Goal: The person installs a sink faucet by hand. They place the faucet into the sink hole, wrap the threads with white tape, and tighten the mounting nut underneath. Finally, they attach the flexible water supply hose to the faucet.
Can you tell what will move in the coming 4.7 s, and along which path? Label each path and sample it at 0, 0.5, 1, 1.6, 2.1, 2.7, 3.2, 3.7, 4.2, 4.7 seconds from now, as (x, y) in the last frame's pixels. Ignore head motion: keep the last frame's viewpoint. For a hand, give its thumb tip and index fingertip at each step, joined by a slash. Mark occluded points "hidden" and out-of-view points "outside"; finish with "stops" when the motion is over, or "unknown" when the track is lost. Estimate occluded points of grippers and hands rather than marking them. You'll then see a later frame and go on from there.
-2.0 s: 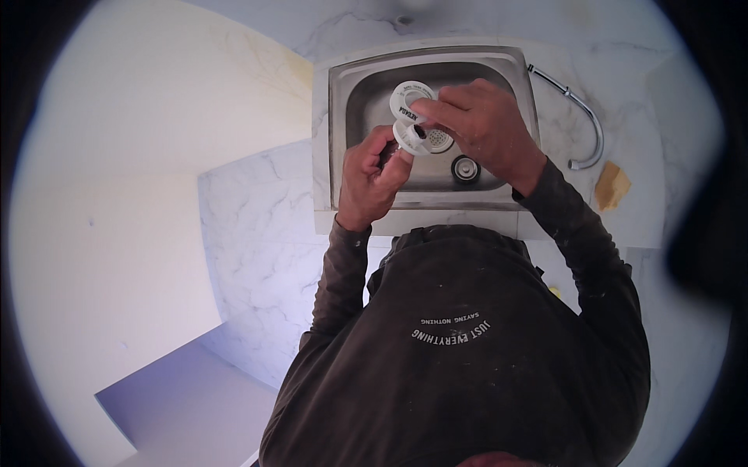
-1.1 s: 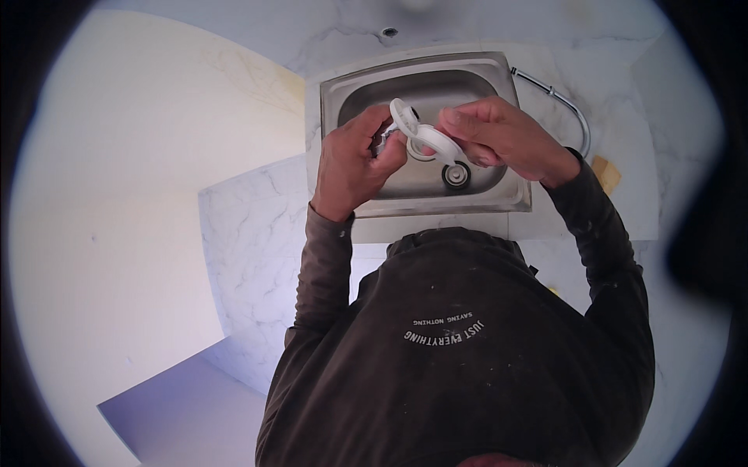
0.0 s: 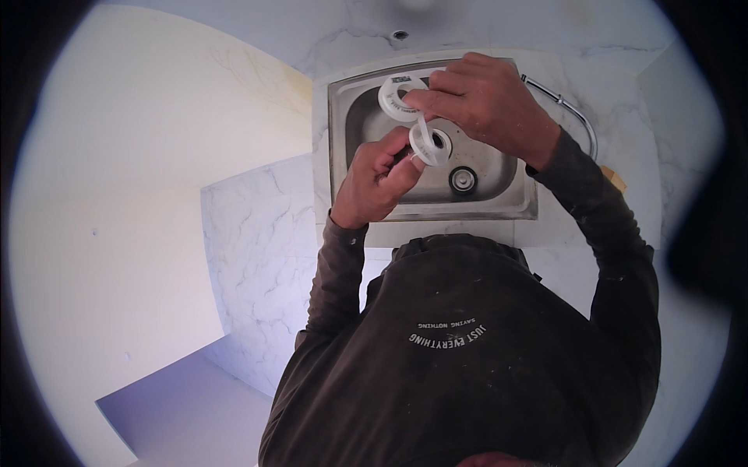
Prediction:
white thread seal tape spool: (403, 98) (433, 104) (459, 133) (392, 121) (405, 84) (452, 111) (425, 104) (410, 79) (447, 103) (466, 128)
chrome faucet body with white flange: (416, 146) (390, 124) (413, 119) (424, 155) (409, 127) (409, 102) (427, 133) (438, 141) (409, 119) (418, 108)
left hand: (421, 156)/(428, 147) (407, 129)/(395, 113) (416, 125)/(415, 103) (412, 161)/(422, 135) (419, 133)/(429, 122) (416, 105)/(410, 87) (431, 138)/(441, 130) (441, 147)/(454, 145) (419, 121)/(419, 109) (429, 118)/(426, 94)
right hand: (437, 115)/(416, 101) (439, 130)/(437, 108) (453, 114)/(453, 144) (444, 126)/(414, 124) (438, 101)/(421, 84) (447, 110)/(446, 122) (456, 117)/(439, 109) (440, 96)/(423, 82) (446, 129)/(453, 115) (467, 119)/(465, 146)

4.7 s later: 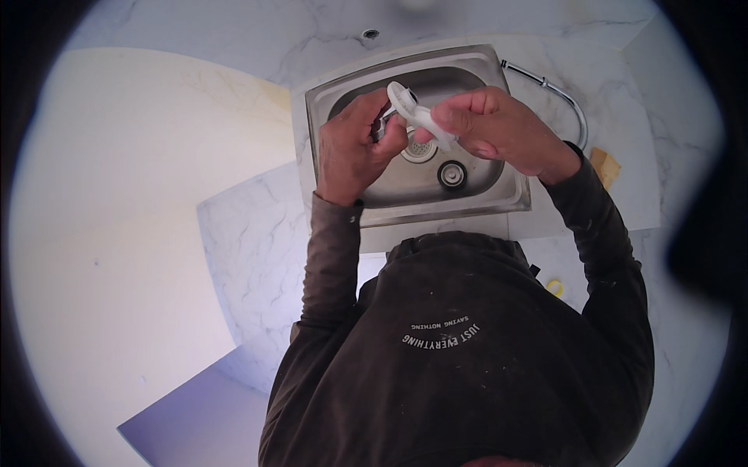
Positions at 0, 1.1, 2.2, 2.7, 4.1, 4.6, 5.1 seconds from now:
white thread seal tape spool: (436, 127) (399, 71) (455, 117) (403, 114) (412, 114) (389, 76) (412, 79)
chrome faucet body with white flange: (390, 111) (398, 119) (405, 106) (433, 152) (391, 130) (425, 133) (412, 131)
left hand: (402, 120)/(397, 96) (407, 125)/(416, 118) (415, 117)/(411, 92) (433, 160)/(447, 150) (418, 132)/(423, 116) (433, 142)/(445, 134) (422, 140)/(426, 121)
right hand: (434, 119)/(438, 145) (421, 94)/(406, 75) (449, 100)/(443, 126) (448, 120)/(424, 111) (456, 124)/(431, 117) (435, 91)/(411, 77) (441, 99)/(423, 80)

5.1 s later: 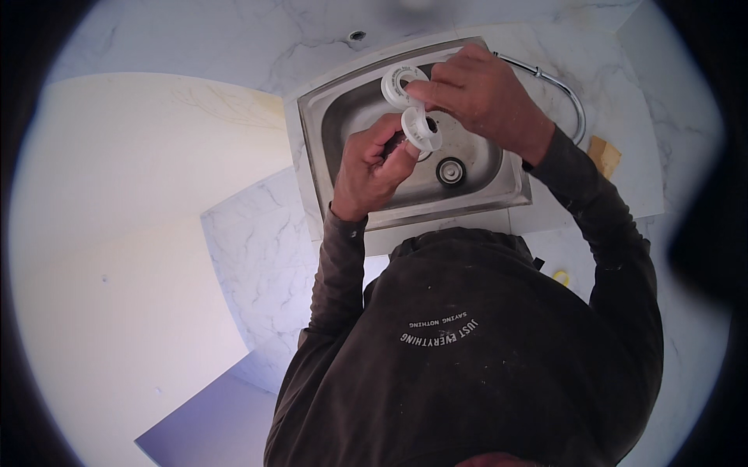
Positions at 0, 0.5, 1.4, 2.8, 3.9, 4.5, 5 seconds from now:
white thread seal tape spool: (406, 86) (373, 92) (427, 100) (413, 77) (508, 107) (584, 166) (603, 163)
chrome faucet body with white flange: (408, 135) (427, 148) (386, 116) (397, 119) (450, 86) (353, 77) (370, 92)
left hand: (418, 143)/(421, 125) (429, 156)/(443, 161) (399, 117)/(385, 101) (410, 126)/(402, 107) (450, 100)/(453, 67) (368, 101)/(328, 37) (390, 120)/(356, 54)
right hand: (433, 103)/(415, 88) (420, 111)/(394, 93) (432, 123)/(432, 101) (431, 106)/(419, 85) (493, 127)/(504, 132) (570, 175)/(584, 168) (546, 127)/(549, 107)

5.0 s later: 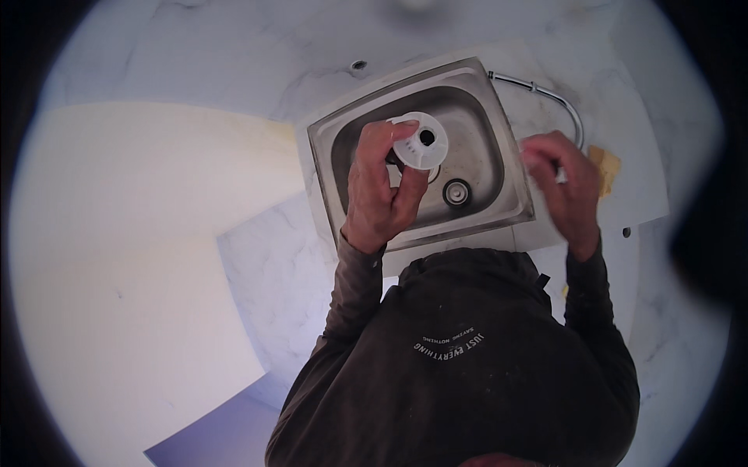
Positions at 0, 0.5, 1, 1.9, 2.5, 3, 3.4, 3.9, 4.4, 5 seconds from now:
chrome faucet body with white flange: (410, 147) (414, 147) (435, 155) (441, 141) (419, 126) (410, 132) (403, 134) (390, 145) (395, 143) (371, 129)
left hand: (421, 163)/(404, 126) (423, 163)/(410, 126) (442, 169)/(432, 122) (436, 151)/(439, 112) (416, 132)/(404, 89) (408, 130)/(396, 108) (412, 137)/(385, 111) (383, 134)/(361, 117) (383, 133)/(391, 121) (363, 115)/(381, 110)
right hand: (523, 160)/(525, 145) (444, 173)/(444, 151) (462, 171)/(465, 148) (462, 124)/(454, 116) (457, 147)/(444, 133) (438, 121)/(442, 120) (428, 109)/(419, 112) (435, 135)/(425, 115) (395, 154)/(398, 132) (372, 154)/(381, 124)

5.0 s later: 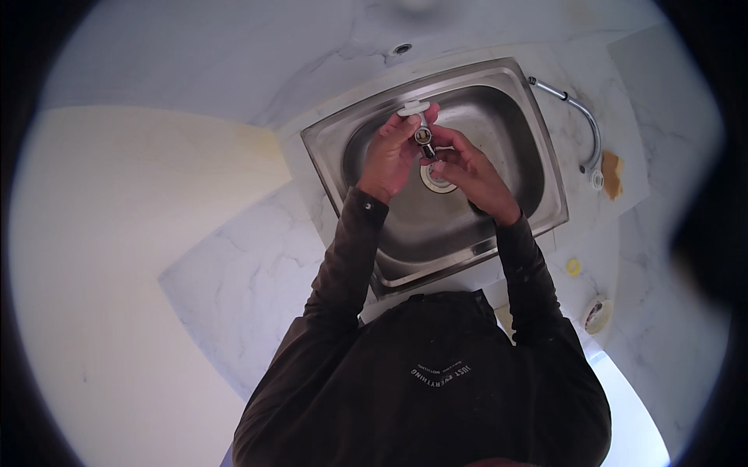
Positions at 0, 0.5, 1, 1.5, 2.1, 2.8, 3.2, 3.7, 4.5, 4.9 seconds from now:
chrome faucet body with white flange: (423, 134) (423, 101) (422, 81) (426, 74) (425, 76) (420, 79) (421, 77) (423, 74) stops
left hand: (414, 116)/(427, 109) (412, 86)/(431, 86) (409, 65)/(426, 66) (407, 59)/(424, 63) (412, 56)/(432, 63) (392, 67)/(413, 68) (402, 67)/(414, 67) (409, 62)/(411, 65) (410, 60)/(423, 68) (410, 62)/(424, 66)
right hand: (434, 170)/(433, 128) (416, 110)/(430, 94) (416, 89)/(428, 74) (415, 80)/(425, 70) (421, 101)/(440, 74) (432, 72)/(409, 80) (404, 84)/(422, 77) (414, 80)/(432, 77) (420, 75)/(432, 67) (436, 63)/(421, 71)

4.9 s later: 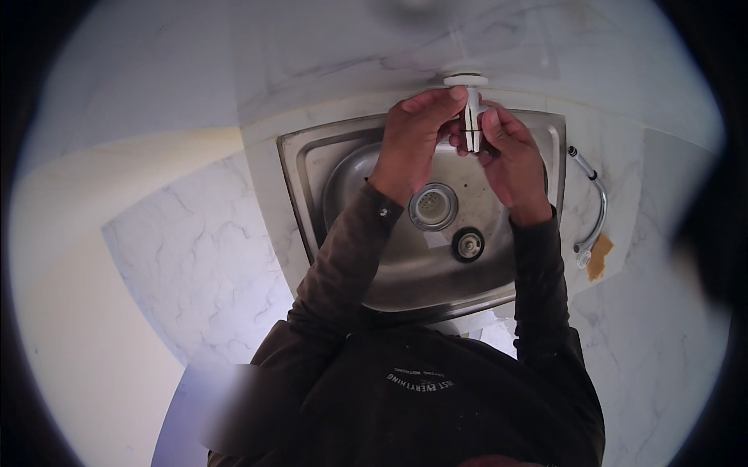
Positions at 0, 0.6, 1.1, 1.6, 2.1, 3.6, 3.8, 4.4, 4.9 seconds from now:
chrome faucet body with white flange: (471, 113) (472, 109) (465, 113) (464, 101) (470, 113) (470, 98) stops
left hand: (459, 94)/(472, 101) (465, 90)/(473, 94) (439, 86)/(456, 91) (424, 160)/(439, 151) (399, 151)/(414, 144) (435, 83)/(490, 88) (452, 99)/(483, 95) (433, 103)/(468, 113) (484, 111)/(467, 121)
right hand: (491, 107)/(464, 104) (457, 123)/(484, 106) (472, 109)/(458, 111) (442, 108)/(477, 115) (412, 128)/(392, 154) (468, 104)/(486, 109) (460, 109)/(480, 107) (455, 112)/(489, 123) (456, 121)/(461, 121)

